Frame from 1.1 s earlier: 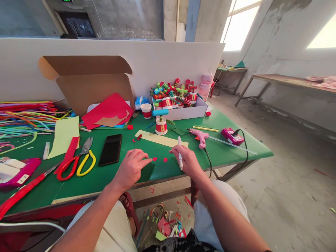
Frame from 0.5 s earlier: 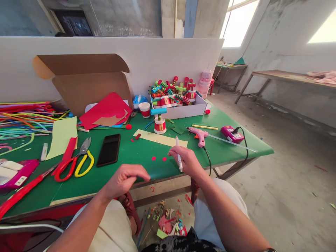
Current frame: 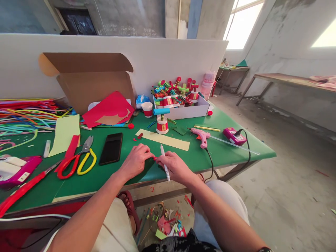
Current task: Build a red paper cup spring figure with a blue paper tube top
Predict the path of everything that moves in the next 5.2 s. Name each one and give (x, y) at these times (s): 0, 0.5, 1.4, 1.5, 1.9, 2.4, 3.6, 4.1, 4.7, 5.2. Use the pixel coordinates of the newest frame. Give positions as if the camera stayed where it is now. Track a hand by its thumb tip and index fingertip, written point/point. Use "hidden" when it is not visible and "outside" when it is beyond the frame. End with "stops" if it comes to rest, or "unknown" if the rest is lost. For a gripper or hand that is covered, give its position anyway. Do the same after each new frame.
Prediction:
white pen: (165, 162) (165, 162) (197, 146) (195, 145) (189, 149) (183, 147) (182, 150) stops
left hand: (142, 156)/(154, 157) (138, 159)/(149, 163) (167, 207)/(175, 202) (162, 179)/(170, 179) (156, 167)/(167, 160) (156, 168)/(168, 160) (170, 180)/(169, 162) (168, 176)/(168, 161) stops
right hand: (160, 165)/(157, 166) (160, 163)/(158, 164) (197, 136)/(183, 140) (198, 135)/(182, 139) (177, 147)/(181, 148) (171, 145)/(173, 149) (170, 148)/(175, 154) (170, 151)/(174, 155) stops

